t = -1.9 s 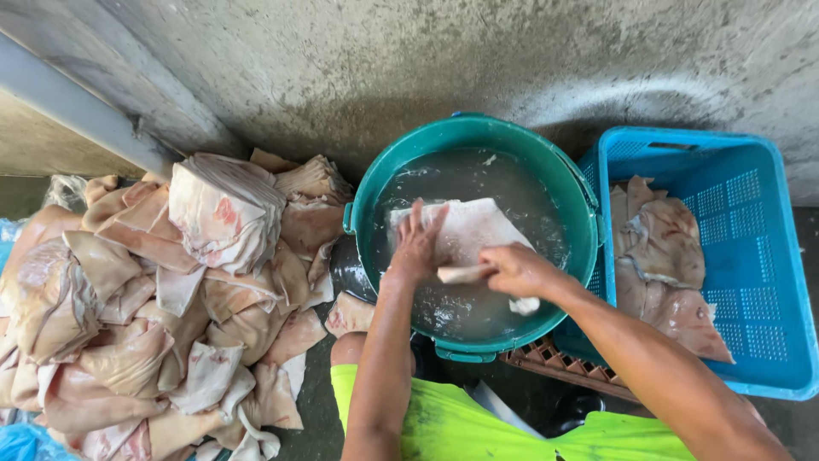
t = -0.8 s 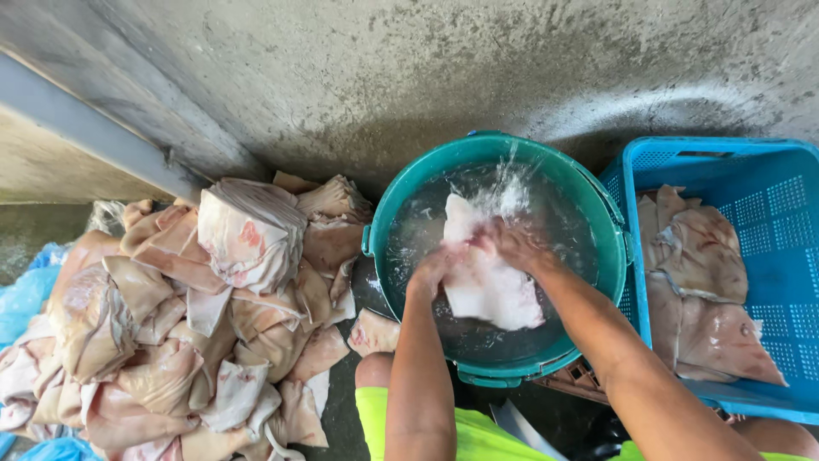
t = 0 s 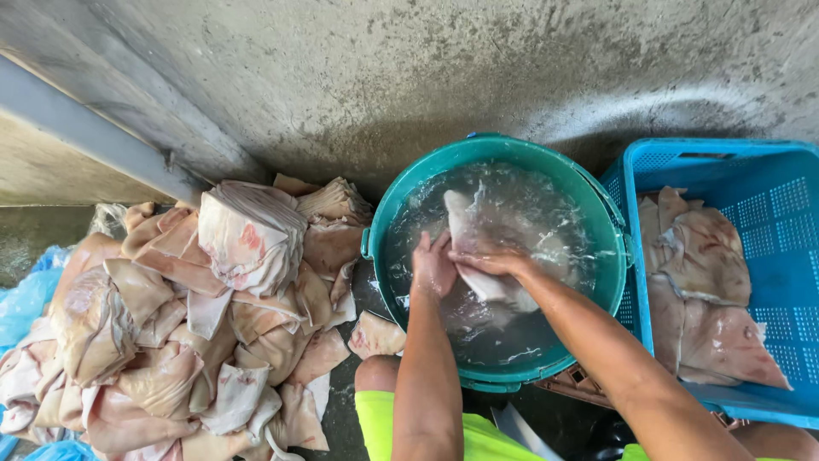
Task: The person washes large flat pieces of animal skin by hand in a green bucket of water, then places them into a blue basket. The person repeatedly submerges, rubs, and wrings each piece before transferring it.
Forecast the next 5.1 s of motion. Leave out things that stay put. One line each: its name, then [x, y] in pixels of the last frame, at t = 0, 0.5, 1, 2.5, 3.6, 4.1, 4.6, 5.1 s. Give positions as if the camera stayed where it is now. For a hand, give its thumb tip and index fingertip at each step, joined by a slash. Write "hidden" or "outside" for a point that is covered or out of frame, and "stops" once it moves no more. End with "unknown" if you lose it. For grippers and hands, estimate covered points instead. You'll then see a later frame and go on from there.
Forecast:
pinkish animal skin piece with red streaks: [486, 254] [506, 224] [481, 248] [495, 234] [567, 165] [668, 152] [765, 213] [697, 218]
left hand: [423, 231]/[455, 226] [463, 226]/[479, 226] [455, 236]/[468, 246] [477, 238]/[471, 253] [528, 192]/[526, 179] [617, 183]/[617, 178] [711, 230]/[697, 237] [676, 249]/[657, 218]
right hand: [450, 265]/[469, 243] [522, 222]/[514, 205] [472, 259]/[469, 241] [522, 227]/[531, 221] [620, 217]/[639, 212] [719, 217]/[746, 213] [807, 255]/outside [700, 259]/[714, 241]

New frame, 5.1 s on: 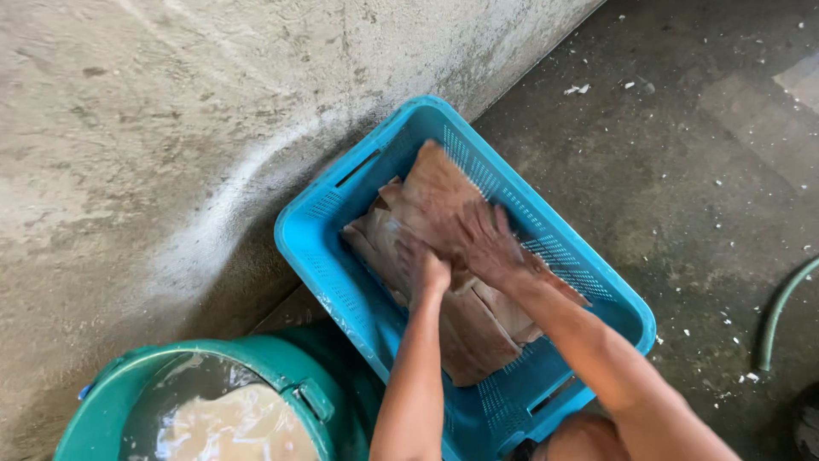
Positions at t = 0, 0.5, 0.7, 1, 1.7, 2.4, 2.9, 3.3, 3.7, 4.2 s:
pinkish animal skin piece with red streaks: [438, 205] [436, 214] [435, 219] [452, 245] stops
pale creased animal skin piece: [237, 433] [237, 433] [237, 433] [237, 433] [305, 424] [313, 429] [338, 431] [350, 427] [331, 445] [326, 454]
left hand: [447, 246]/[412, 228] [463, 270]/[435, 240] [458, 267]/[428, 226] [416, 295]/[375, 248] outside [256, 455]/outside [271, 435]/[260, 419] [294, 446]/[281, 427] outside/[285, 441] outside
right hand: [467, 246]/[466, 215] [463, 252]/[464, 224] [455, 263]/[457, 228] [417, 295]/[408, 251] [301, 396]/[305, 348] [275, 440]/[273, 413] [281, 435]/[284, 437] [273, 423]/[282, 416] [232, 446]/outside [263, 435]/[272, 447]

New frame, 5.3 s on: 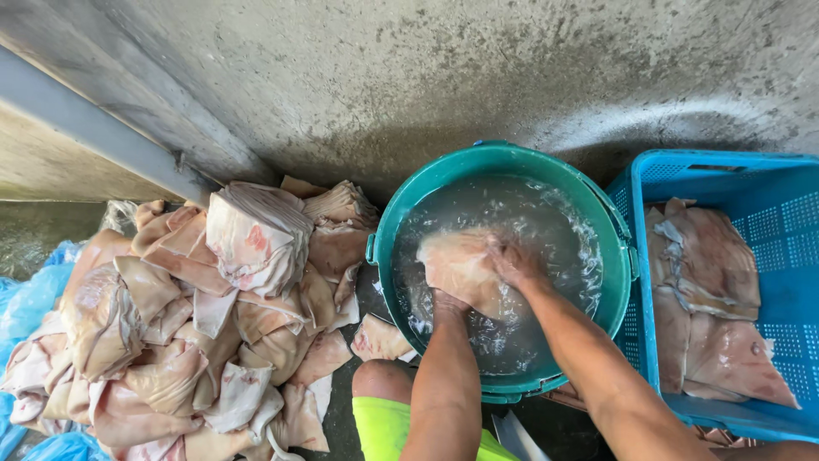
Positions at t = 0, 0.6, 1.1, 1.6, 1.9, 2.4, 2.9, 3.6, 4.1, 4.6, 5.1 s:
pale creased animal skin piece: [466, 269] [473, 279] [487, 268] [504, 287] [505, 257] [502, 232] [492, 231] [483, 247] [487, 244] [535, 225] [735, 234]
left hand: [437, 246]/[460, 251] [438, 241]/[460, 237] [452, 242]/[474, 234] [494, 245]/[472, 228] [477, 227]/[458, 212] [504, 238]/[477, 218] [465, 227]/[450, 219] [444, 251]/[462, 237] [471, 236]/[495, 233] [518, 222]/[520, 209] [733, 235]/[722, 208]
right hand: [480, 249]/[486, 231] [463, 264]/[456, 243] [461, 253]/[464, 226] [505, 234]/[504, 234] [523, 205]/[532, 207] [513, 229]/[504, 228] [518, 219]/[502, 220] [460, 242]/[476, 213] [486, 221]/[467, 228] [589, 248]/[582, 233] outside

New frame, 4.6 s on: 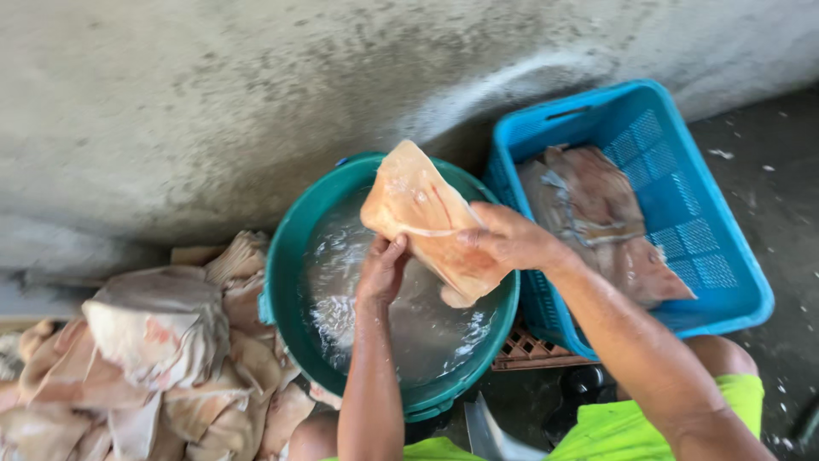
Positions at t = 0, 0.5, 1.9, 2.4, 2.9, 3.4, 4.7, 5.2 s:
pale creased animal skin piece: [429, 224] [606, 167] [626, 252] [639, 256] stops
animal skin piece with reddish corner: [409, 320] [409, 320] [409, 320] [409, 320] [409, 320] [371, 275] [350, 270] [344, 303]
left hand: [403, 233]/[406, 217] [581, 181]/[566, 158] [632, 253]/[615, 199] [489, 213]/[474, 167] [374, 273]/[354, 272] [360, 288]/[354, 291] [374, 260]/[349, 242] [351, 250]/[361, 244]
right hand: [463, 240]/[455, 226] [669, 192]/[671, 186] [648, 245]/[654, 222] [509, 209]/[511, 181] [413, 243]/[424, 235] [419, 239]/[430, 237] [421, 216]/[413, 220] [438, 211]/[395, 225]

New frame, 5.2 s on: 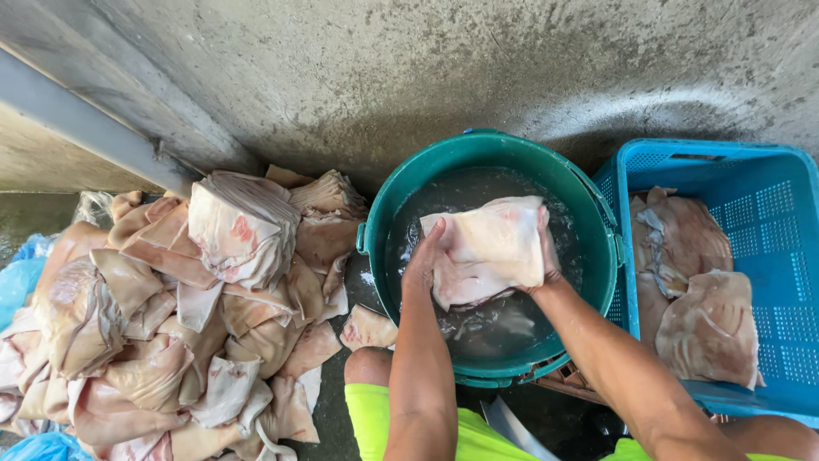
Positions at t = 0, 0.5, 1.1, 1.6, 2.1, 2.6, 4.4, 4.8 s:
animal skin piece with reddish corner: [489, 250] [513, 303] [466, 262] [454, 263] [428, 268] [468, 267] [461, 236] [460, 247]
left hand: [440, 219]/[443, 218] [466, 234]/[476, 235] [419, 224]/[461, 223] [418, 233]/[454, 225] [406, 233]/[437, 219] [446, 236]/[471, 234] [426, 239]/[460, 228] [446, 239]/[474, 240]
right hand: [546, 210]/[494, 209] [534, 236]/[481, 238] [451, 210]/[437, 206] [435, 273]/[434, 249] [443, 259]/[440, 238] [442, 250]/[430, 232] [498, 224]/[499, 223] [472, 248]/[452, 235]

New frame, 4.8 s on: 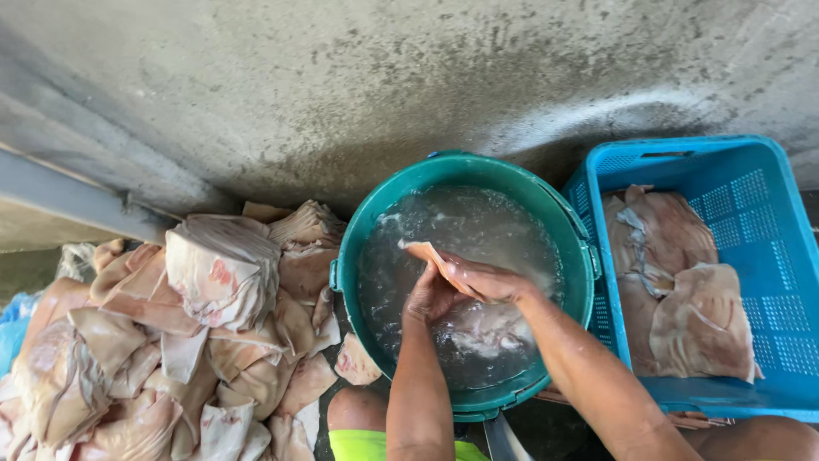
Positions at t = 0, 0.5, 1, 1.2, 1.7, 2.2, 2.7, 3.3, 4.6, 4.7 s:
animal skin piece with reddish corner: [442, 269] [491, 210] [689, 179] [695, 200] [610, 229] [627, 224] [621, 232] stops
whitish animal skin piece: [493, 323] [493, 323] [493, 323] [493, 323] [493, 323] [493, 323] [493, 323] [493, 323] [474, 276] [476, 280]
left hand: [428, 259]/[458, 256] [469, 239]/[454, 215] [645, 206]/[628, 183] [657, 213]/[631, 175] [620, 235]/[606, 192] [622, 238]/[621, 198] [586, 242]/[580, 207] [550, 235]/[538, 204] [450, 275]/[445, 269] [457, 276]/[453, 265]
right hand: [452, 269]/[433, 256] [524, 236]/[519, 215] [729, 209]/[738, 179] [736, 214]/[740, 189] [626, 250]/[625, 242] [655, 257]/[661, 238] [565, 367]/[563, 369] [508, 398]/[503, 388] [501, 250]/[522, 243] [505, 242]/[521, 245]

